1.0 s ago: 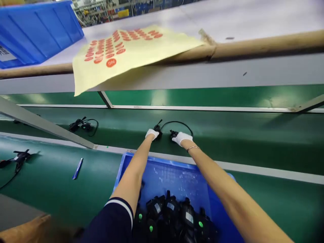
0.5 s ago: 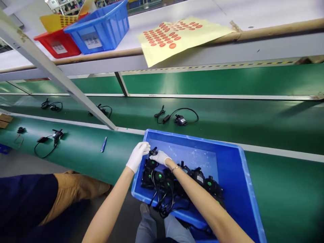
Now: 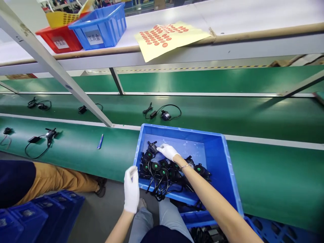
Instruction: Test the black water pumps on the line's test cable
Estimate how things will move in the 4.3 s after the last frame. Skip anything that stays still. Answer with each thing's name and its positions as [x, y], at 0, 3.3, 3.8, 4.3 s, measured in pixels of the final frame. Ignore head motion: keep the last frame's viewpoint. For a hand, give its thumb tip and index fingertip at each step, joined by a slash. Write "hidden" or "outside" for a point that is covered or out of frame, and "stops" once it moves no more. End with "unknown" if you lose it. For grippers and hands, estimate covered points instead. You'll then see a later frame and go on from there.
left hand: [137, 170]/[136, 167] outside outside outside
right hand: [157, 150]/[160, 151] outside unknown

